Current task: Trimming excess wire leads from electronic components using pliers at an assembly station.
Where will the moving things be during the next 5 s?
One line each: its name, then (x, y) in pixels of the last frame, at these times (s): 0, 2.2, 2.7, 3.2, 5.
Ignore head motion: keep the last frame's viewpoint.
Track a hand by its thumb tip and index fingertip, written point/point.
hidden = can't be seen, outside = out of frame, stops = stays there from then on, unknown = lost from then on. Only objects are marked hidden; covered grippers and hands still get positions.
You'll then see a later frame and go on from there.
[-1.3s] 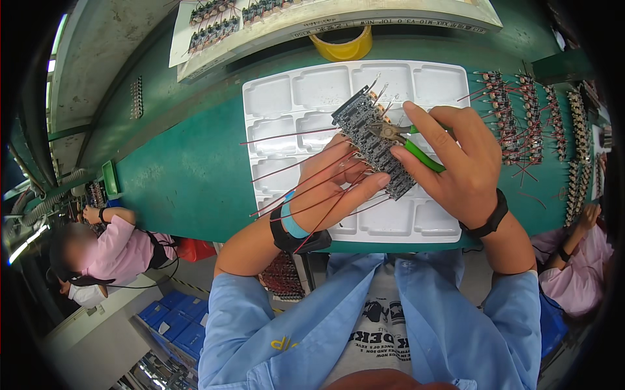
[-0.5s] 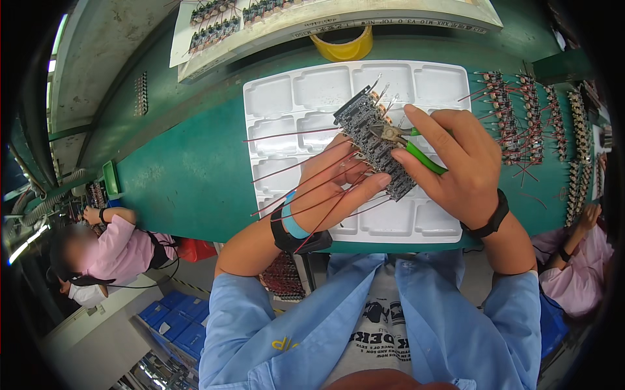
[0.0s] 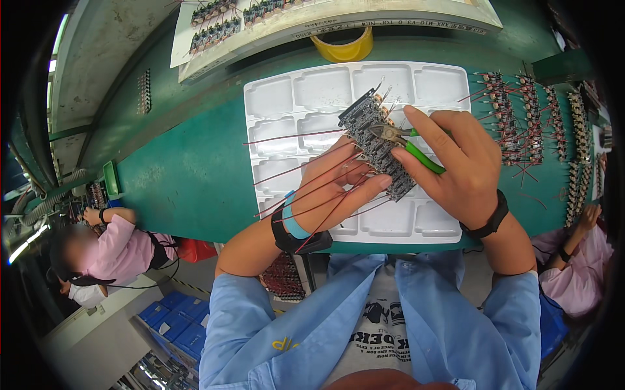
circuit board strip with red wires: (377, 145) (385, 153) (381, 149) (391, 220) (297, 140)
green-handled cutting pliers: (406, 140) (412, 137) (424, 138) (461, 114) (416, 134)
left hand: (386, 186)/(389, 147) (387, 189)/(383, 151) (386, 183)/(386, 135) (361, 233)/(393, 178) (342, 145)/(347, 109)
right hand: (409, 153)/(411, 112) (408, 148)/(415, 107) (421, 149)/(432, 115) (437, 162)/(443, 133) (434, 147)/(422, 114)

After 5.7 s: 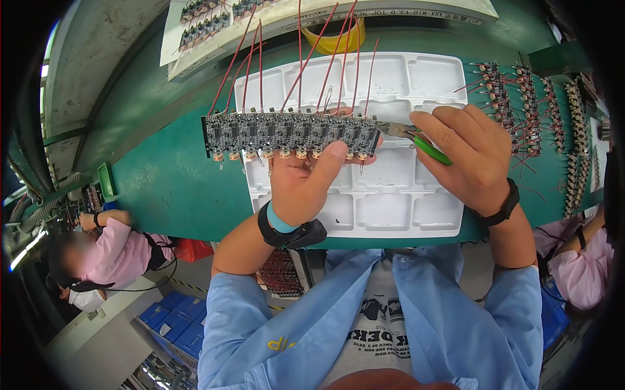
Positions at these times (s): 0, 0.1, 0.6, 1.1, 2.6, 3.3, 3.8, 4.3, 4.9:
circuit board strip with red wires: (291, 134) (292, 132) (294, 133) (296, 133) (300, 135) (303, 132) (310, 132) (310, 134) (314, 135)
green-handled cutting pliers: (414, 136) (415, 136) (409, 133) (408, 133) (407, 135) (400, 134) (401, 135) (399, 134) (396, 135)
left hand: (338, 146)/(346, 109) (338, 144)/(348, 110) (342, 145)/(349, 111) (346, 145)/(352, 110) (350, 147)/(357, 115) (354, 147)/(362, 118) (359, 152)/(367, 122) (361, 152)/(370, 124) (365, 155)/(372, 132)
right hand: (430, 143)/(418, 115) (430, 143)/(418, 114) (423, 141)/(413, 106) (421, 142)/(411, 108) (422, 145)/(413, 115) (419, 144)/(404, 106) (417, 146)/(405, 112) (412, 143)/(401, 105) (407, 144)/(398, 106)

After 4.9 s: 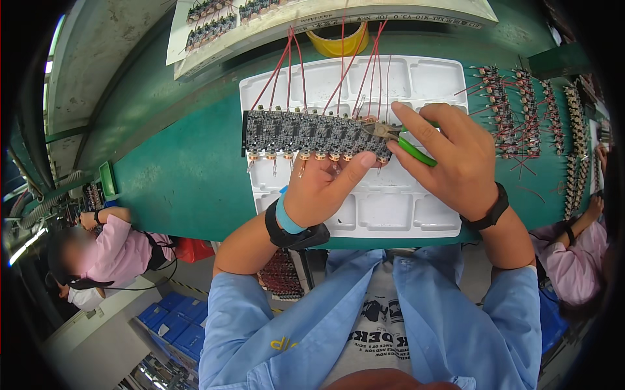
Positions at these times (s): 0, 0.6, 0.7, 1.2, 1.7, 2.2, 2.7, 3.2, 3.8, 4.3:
circuit board strip with red wires: (318, 136) (321, 133) (321, 135) (325, 136) (329, 136) (330, 137) (327, 134) (327, 132) (328, 132) (333, 138)
left hand: (368, 156)/(375, 134) (368, 156)/(377, 138) (368, 156)/(377, 141) (373, 161)/(379, 143) (375, 165)/(381, 146) (376, 164)/(381, 144) (372, 159)/(378, 140) (371, 162)/(377, 158) (371, 164)/(377, 148) (377, 173)/(383, 143)

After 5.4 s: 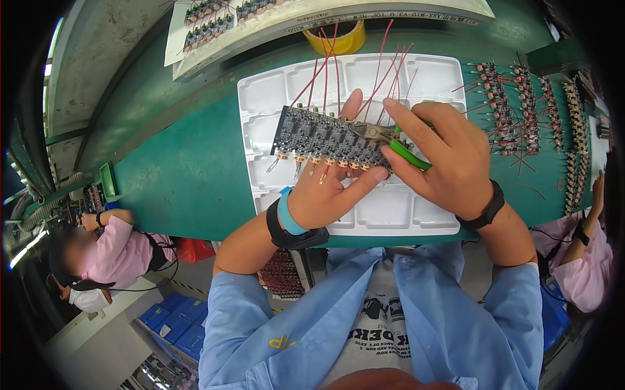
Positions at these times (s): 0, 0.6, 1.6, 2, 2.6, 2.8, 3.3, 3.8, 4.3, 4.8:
circuit board strip with red wires: (340, 141) (345, 141) (353, 144) (356, 144) (354, 144) (354, 146) (360, 140) (362, 143) stops
left hand: (380, 171)/(386, 138) (381, 175)/(385, 142) (385, 178)/(387, 141) (385, 177)/(386, 141) (382, 175)/(383, 140) (382, 178)/(385, 140) (378, 168)/(365, 114) (367, 168)/(361, 121) (364, 162)/(369, 137) (367, 167)/(364, 141)
right hand: (397, 149)/(391, 107) (398, 152)/(389, 106) (397, 149)/(389, 103) (394, 152)/(386, 106) (390, 154)/(382, 110) (392, 157)/(384, 114) (405, 149)/(398, 99) (411, 153)/(400, 113) stops

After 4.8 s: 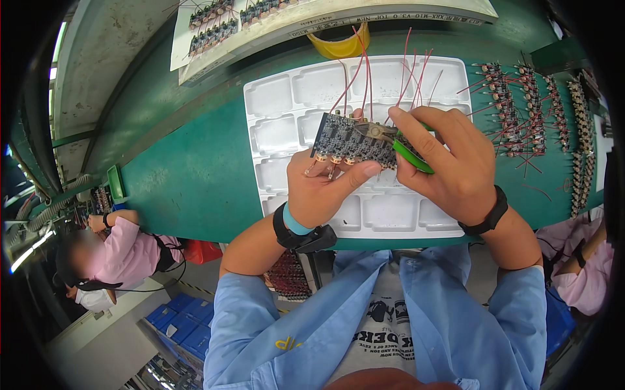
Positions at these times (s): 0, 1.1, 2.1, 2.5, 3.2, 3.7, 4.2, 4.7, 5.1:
circuit board strip with red wires: (370, 143) (374, 142) (382, 151) (382, 149) (382, 145) (382, 150) (378, 155) stops
green-handled cutting pliers: (394, 138) (400, 134) (399, 135) (398, 135) (400, 135) stops
left hand: (372, 170)/(369, 144) (370, 164)/(367, 154) (378, 174)/(376, 161) (377, 174)/(374, 162) (379, 171)/(375, 157) stops

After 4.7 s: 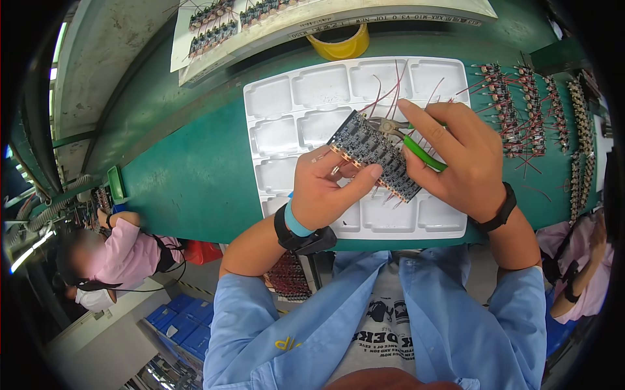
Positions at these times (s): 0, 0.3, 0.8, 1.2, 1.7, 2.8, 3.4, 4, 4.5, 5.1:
left hand: (374, 174)/(373, 158) (376, 175)/(375, 158) (379, 178)/(376, 159) (382, 178)/(377, 157) (382, 182)/(380, 160) (386, 185)/(384, 162) (377, 180)/(378, 162) (377, 178)/(377, 164) (379, 180)/(376, 165) (376, 173)/(376, 158)
right hand: (421, 147)/(405, 107) (421, 150)/(402, 108) (417, 153)/(402, 109) (409, 157)/(400, 110) (417, 150)/(410, 105) stops

